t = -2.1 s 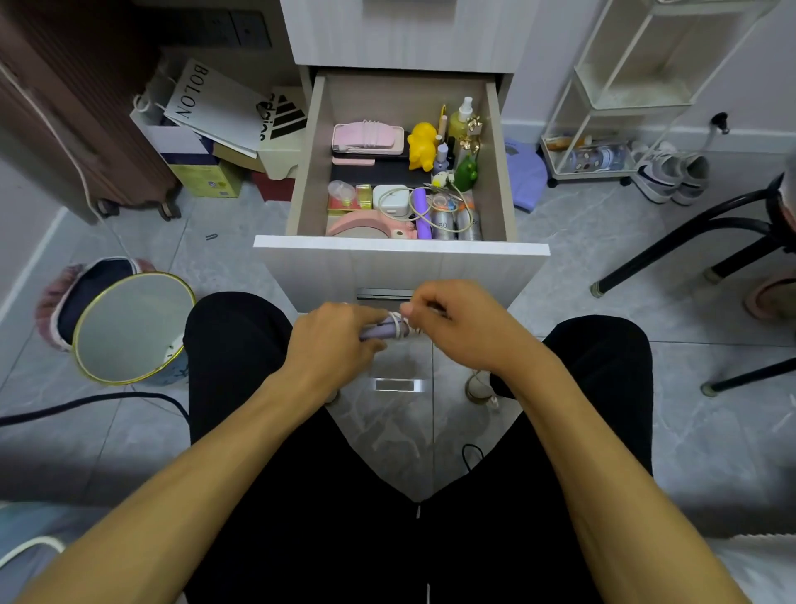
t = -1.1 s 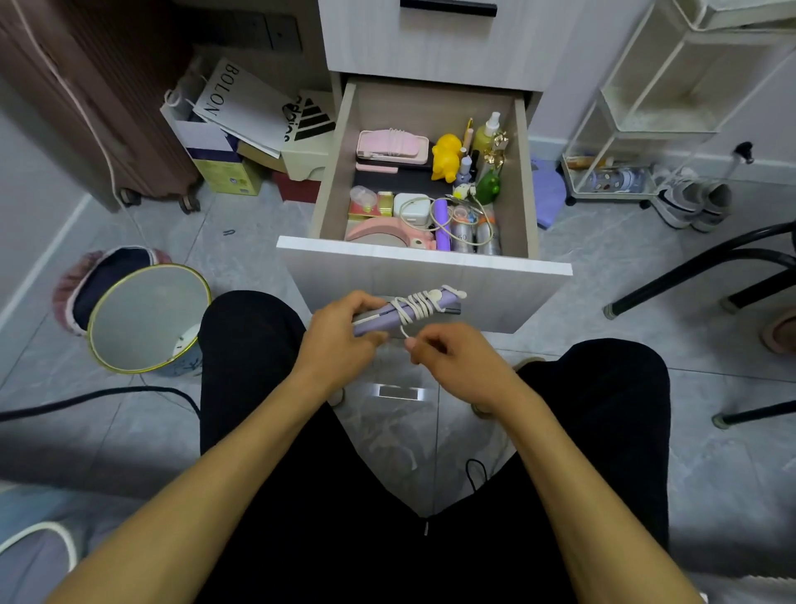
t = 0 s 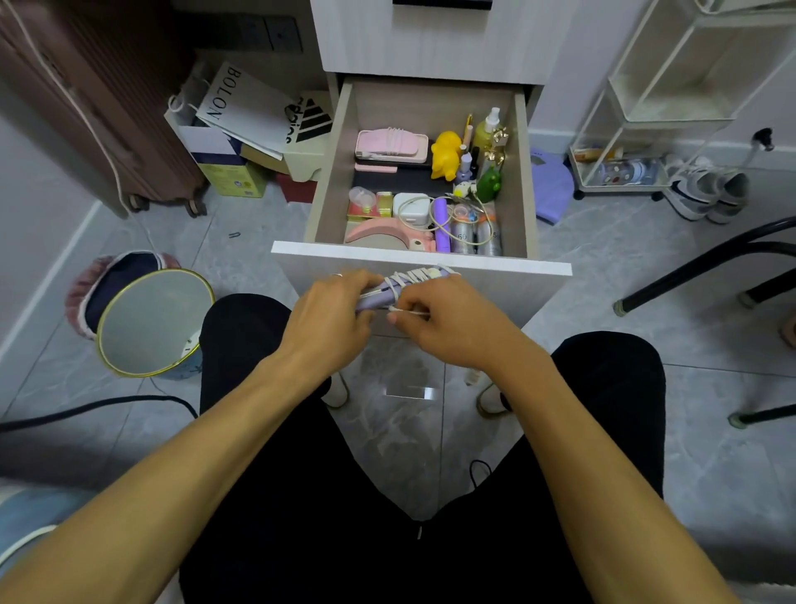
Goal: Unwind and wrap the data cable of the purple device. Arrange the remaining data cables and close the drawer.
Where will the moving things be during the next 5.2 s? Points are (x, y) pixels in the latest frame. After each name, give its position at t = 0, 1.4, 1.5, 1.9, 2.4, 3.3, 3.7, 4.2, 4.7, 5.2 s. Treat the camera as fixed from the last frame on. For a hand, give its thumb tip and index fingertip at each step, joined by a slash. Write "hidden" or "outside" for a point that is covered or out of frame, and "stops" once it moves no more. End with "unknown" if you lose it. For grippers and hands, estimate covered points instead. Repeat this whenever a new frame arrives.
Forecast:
purple hair straightener with white cord: (398, 286) (401, 345) (401, 347) (377, 277) (401, 229) (399, 168) (400, 174) stops
cream data cable: (453, 219) (453, 219) (453, 219) (453, 219) (453, 219) (453, 219) (453, 219) (453, 219) (453, 219) (454, 157)
left hand: (372, 309)/(381, 279) (376, 347)/(394, 323) (374, 352)/(387, 323) (364, 304)/(353, 276) (389, 250)/(385, 222) (381, 168)/(386, 156) (373, 184)/(380, 174) (376, 178)/(382, 169) (405, 209)/(401, 208) (428, 212)/(422, 217)
right hand: (388, 313)/(405, 326) (399, 305)/(415, 308) (407, 299)/(412, 302) (406, 306)/(407, 306) (436, 232)/(448, 223) (410, 173)/(426, 169) (423, 183)/(437, 176) (442, 184)/(443, 181) (468, 233)/(462, 229) (462, 228)/(465, 222)

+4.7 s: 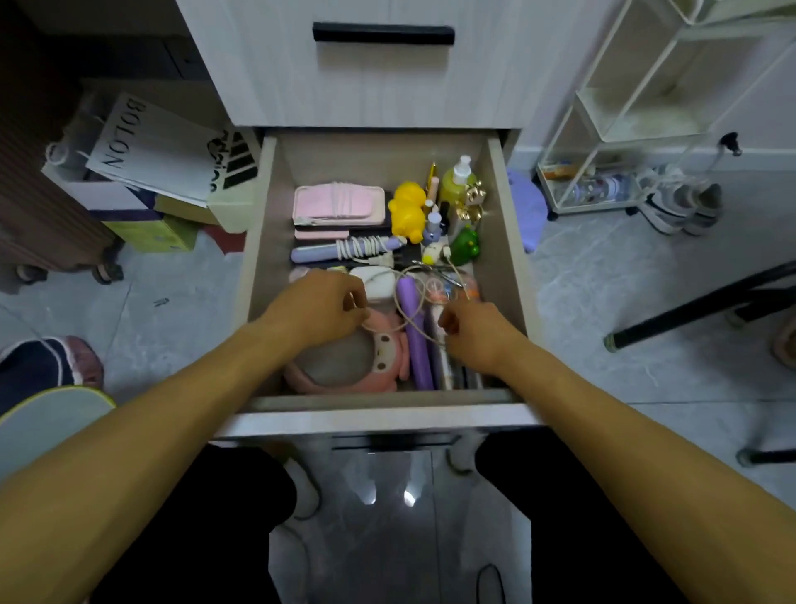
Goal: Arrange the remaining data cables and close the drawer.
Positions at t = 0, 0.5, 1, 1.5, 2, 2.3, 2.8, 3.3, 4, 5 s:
cream data cable: (417, 296) (429, 293) (414, 270) (454, 398) hidden hidden hidden outside outside outside
left hand: (366, 312)/(361, 309) (397, 313)/(390, 317) (362, 273)/(370, 269) (300, 294)/(315, 287) (333, 569)/(336, 552) outside outside (208, 527)/(230, 555) (339, 518)/(334, 527) (302, 486)/(301, 533)
right hand: (452, 334)/(443, 325) (444, 332)/(448, 324) (463, 289)/(459, 298) (548, 324)/(541, 326) outside outside outside (384, 529)/(375, 527) (371, 495)/(380, 524) (373, 493)/(363, 554)

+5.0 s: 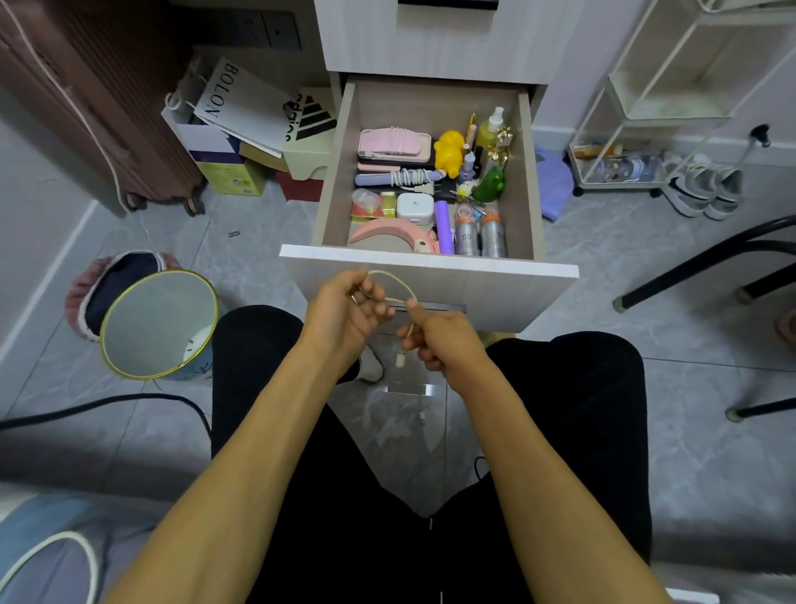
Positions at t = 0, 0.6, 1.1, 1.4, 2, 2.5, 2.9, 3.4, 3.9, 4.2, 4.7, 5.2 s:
cream data cable: (391, 296) (381, 326) (411, 353) (417, 354) (420, 339) (423, 327) (399, 300) (404, 337) (400, 357) (414, 354) (417, 325) (384, 293)
left hand: (369, 273)/(370, 288) (356, 309)/(368, 318) (417, 332)/(428, 312) (416, 311)/(412, 333) (411, 311)/(422, 331) (420, 285)/(407, 304) (377, 279)/(370, 296) (384, 304)/(365, 322) (406, 313)/(388, 335) (409, 308)/(413, 336) (410, 289)/(406, 311) (361, 262)/(367, 284)
right hand: (410, 297)/(400, 333) (407, 311)/(419, 340) (428, 336)/(440, 352) (436, 328)/(443, 344) (443, 309)/(435, 319) (446, 300)/(432, 299) (448, 340)/(447, 360) (454, 325)/(438, 327) (413, 335)/(402, 334) (422, 326)/(408, 336) (437, 305)/(428, 313) (402, 359)/(390, 362)

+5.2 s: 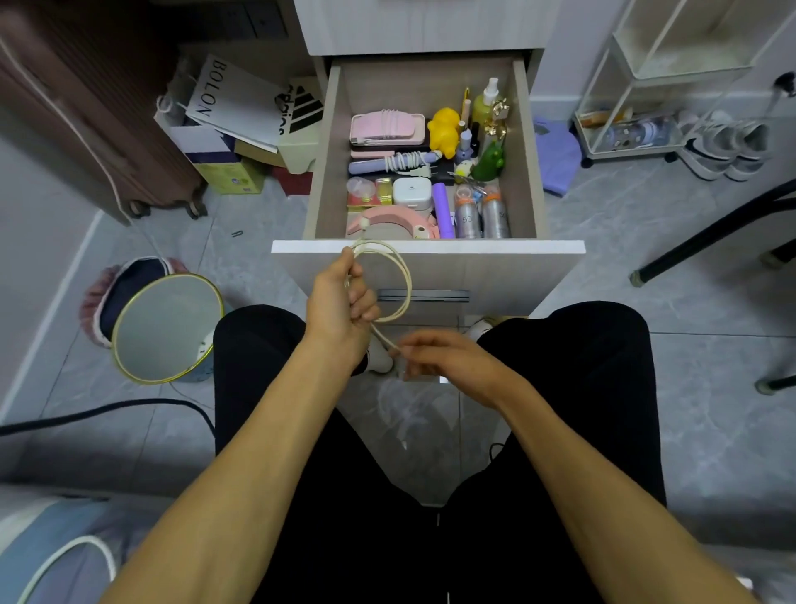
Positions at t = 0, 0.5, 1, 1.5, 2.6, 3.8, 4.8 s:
cream data cable: (378, 284) (379, 323) (393, 358) (409, 362) (373, 302) (406, 292) (383, 232)
left hand: (351, 253)/(359, 275) (364, 293)/(353, 309) (395, 318)/(376, 335) (408, 326)/(387, 315) (342, 271)/(351, 292) (383, 267)/(401, 257) (374, 217)/(374, 219)
right hand: (402, 351)/(390, 354) (441, 322)/(434, 314) (421, 319)/(413, 297) (426, 326)/(408, 311) (422, 359)/(415, 364) (427, 278)/(425, 271) (390, 226)/(383, 216)

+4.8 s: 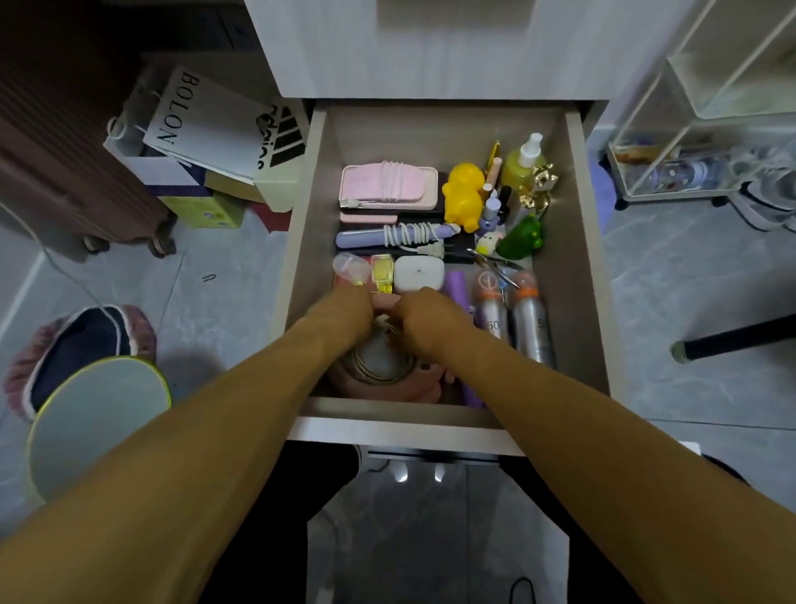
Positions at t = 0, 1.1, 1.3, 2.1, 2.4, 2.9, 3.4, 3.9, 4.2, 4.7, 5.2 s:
small metal clippers: (496, 265) (496, 265) (488, 261) (405, 284) (392, 298) (401, 341) (397, 357) (385, 362) stops
purple tube: (459, 305) (459, 305) (459, 305) (459, 305) (459, 305) (459, 305) (459, 305) (459, 305) (459, 305) (473, 338) (470, 340)
small black hair clip: hidden hidden hidden hidden hidden hidden hidden hidden hidden (458, 302) (432, 263)
left hand: (368, 315)/(368, 320) (415, 313)/(417, 310) (440, 301)/(442, 303) (382, 293)/(389, 271) (385, 308)/(379, 303) (388, 349)/(390, 344) (387, 367)/(395, 353) (414, 335)/(405, 332) (448, 317)/(444, 313) (441, 308)/(427, 323) (415, 273)/(423, 281)
right hand: (389, 332)/(380, 312) (499, 295)/(500, 297) (493, 280)/(503, 270) (429, 305)/(414, 309) (416, 319)/(399, 318) (448, 333)/(437, 332) (444, 344)/(438, 340) (502, 332)/(492, 325) (486, 325)/(485, 314) (484, 284)/(469, 270) (465, 306)/(466, 277)

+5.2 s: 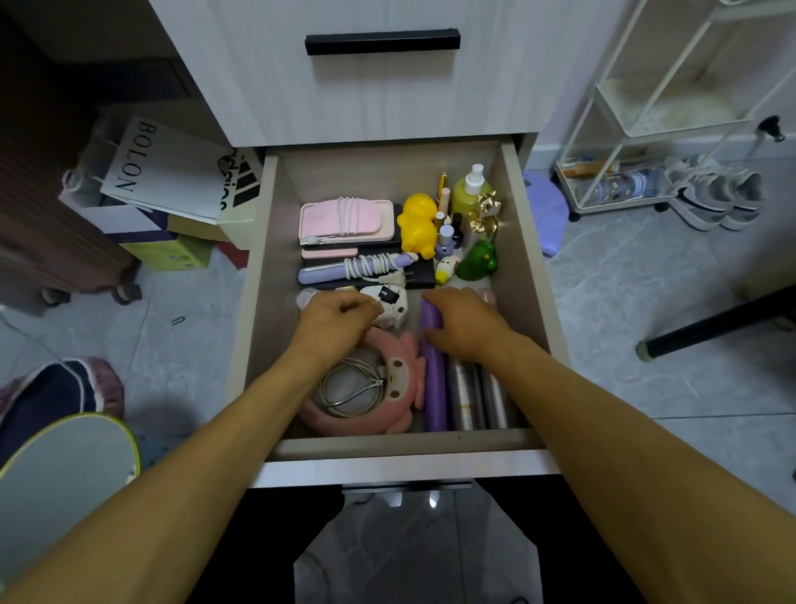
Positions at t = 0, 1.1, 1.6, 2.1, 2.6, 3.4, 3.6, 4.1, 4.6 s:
small black hair clip: (387, 295) (424, 290) (415, 275) (430, 280) (421, 280) stops
light wood drawer with black handle: (398, 319) (398, 319) (398, 319) (398, 319) (398, 319) (398, 319) (398, 319) (397, 364) (388, 355)
left hand: (375, 304)/(383, 312) (414, 304)/(417, 313) (407, 290)/(410, 299) (416, 285)/(421, 273) (408, 305)/(412, 309) (380, 303)/(393, 299) (378, 306)/(391, 303) (322, 398)/(334, 404) (269, 439)/(280, 442)
right hand: (428, 331)/(427, 302) (456, 283)/(456, 273) (458, 290)/(460, 287) (452, 305)/(451, 307) (449, 306)/(452, 305) (442, 309)/(434, 302) (449, 315)/(438, 311) (412, 477)/(412, 437) (413, 418)/(423, 410)

